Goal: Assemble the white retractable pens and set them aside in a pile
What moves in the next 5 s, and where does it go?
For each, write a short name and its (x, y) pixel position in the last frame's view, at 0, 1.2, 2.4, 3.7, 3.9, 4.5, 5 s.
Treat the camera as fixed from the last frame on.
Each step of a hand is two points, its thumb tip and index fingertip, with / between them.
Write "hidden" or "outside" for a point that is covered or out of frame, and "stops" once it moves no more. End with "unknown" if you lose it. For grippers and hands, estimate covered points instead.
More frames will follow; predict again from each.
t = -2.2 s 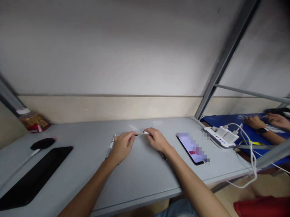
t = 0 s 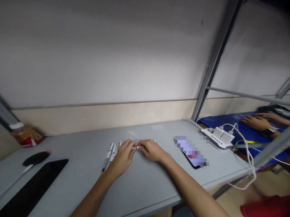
white retractable pen: (137, 148) (138, 150) (139, 143) (157, 138) (157, 138) (151, 142) (150, 150)
left hand: (135, 149)/(137, 149) (136, 151)/(137, 153) (131, 145)/(133, 148) (124, 146)/(120, 145) (124, 146)/(120, 144) (123, 147)/(120, 149) (128, 148)/(124, 152)
right hand: (139, 148)/(138, 149) (140, 151)/(139, 150) (142, 142)/(142, 145) (154, 127)/(151, 123) (153, 127)/(151, 124) (145, 138)/(146, 139) (144, 149)/(148, 147)

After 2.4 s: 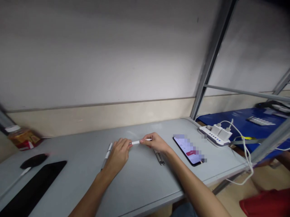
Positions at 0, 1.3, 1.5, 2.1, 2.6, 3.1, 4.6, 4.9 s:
white retractable pen: (137, 142) (155, 137) (155, 137) (149, 142) (148, 149) (148, 153) (154, 154) (157, 159)
white retractable pen: hidden (122, 146) (122, 146) (122, 146) (124, 150) stops
left hand: (130, 145)/(132, 148) (123, 147)/(119, 145) (123, 146)/(119, 144) (122, 147)/(119, 149) (127, 148)/(123, 152) (128, 148)/(124, 151) (129, 151)/(124, 154) (129, 150)/(125, 154)
right hand: (141, 142)/(141, 145) (153, 126)/(150, 122) (152, 126)/(150, 124) (144, 137)/(145, 138) (143, 149)/(147, 146) (143, 152)/(146, 147) (152, 146)/(152, 141) (152, 138)/(152, 136)

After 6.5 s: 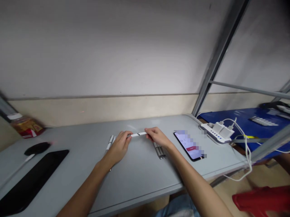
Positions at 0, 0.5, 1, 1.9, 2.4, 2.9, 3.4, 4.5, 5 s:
white retractable pen: (137, 134) (136, 134) (135, 133) (136, 138) (135, 139) (138, 139) (130, 132) (137, 138) (137, 138)
left hand: (131, 137)/(133, 136) (129, 137)/(131, 140) (127, 136)/(128, 141) (133, 140)/(134, 140) (133, 140)/(133, 144) (135, 141)/(136, 142) (129, 135)/(132, 133) (136, 141)/(135, 143) (135, 141)/(135, 143)
right hand: (145, 129)/(148, 139) (144, 130)/(146, 140) (142, 133)/(140, 131) (143, 136)/(141, 138) (140, 139)/(137, 136) (145, 139)/(140, 139) (148, 130)/(148, 128) (140, 140)/(137, 138) (141, 138)/(140, 138)

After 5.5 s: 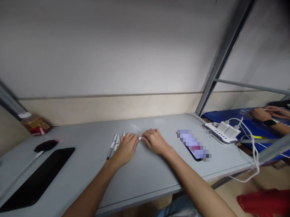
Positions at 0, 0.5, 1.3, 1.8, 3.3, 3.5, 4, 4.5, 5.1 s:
white retractable pen: (140, 138) (140, 139) (141, 140) (140, 138) (138, 134) (136, 137) (152, 130) (155, 130) (156, 132)
left hand: (139, 141)/(139, 143) (139, 141)/(139, 142) (138, 142)/(140, 142) (139, 139)/(140, 142) (133, 138)/(135, 140) (130, 139)/(132, 144) (134, 140)/(136, 138) (120, 147)/(120, 144) (123, 151)/(123, 147)
right hand: (143, 139)/(142, 138) (142, 140)/(141, 137) (141, 143)/(142, 138) (142, 140)/(141, 140) (145, 133)/(144, 137) (144, 134)/(141, 138) (154, 121)/(150, 123) (155, 119)/(154, 117) (155, 121)/(153, 121)

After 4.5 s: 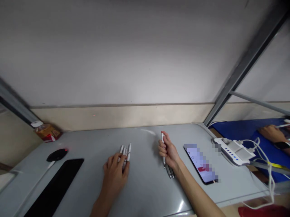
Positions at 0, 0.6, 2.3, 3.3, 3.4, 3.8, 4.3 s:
white retractable pen: (163, 149) (164, 150) (162, 160) stops
white retractable pen: (129, 156) (129, 156) (130, 179) (142, 187) (144, 186) (146, 186) (145, 180)
left hand: (127, 162)/(127, 158) (130, 167)/(130, 162) (134, 196)/(136, 190) (133, 197)/(137, 191) (134, 197)/(137, 191) (136, 186)/(141, 183) (133, 177)/(137, 181)
right hand: (164, 137)/(162, 133) (163, 139)/(161, 136) (169, 170)/(168, 161) (169, 172)/(169, 162) (166, 176)/(166, 165) (150, 187)/(148, 182) (153, 176)/(154, 189)

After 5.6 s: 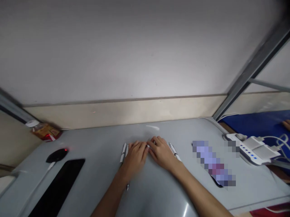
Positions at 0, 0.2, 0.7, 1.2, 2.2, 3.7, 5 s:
right hand: (149, 148)/(147, 146) (152, 149)/(148, 148) (151, 151)/(149, 149) (153, 149)/(150, 149) (157, 145)/(152, 145) (151, 148)/(147, 144) (151, 147)/(148, 146)

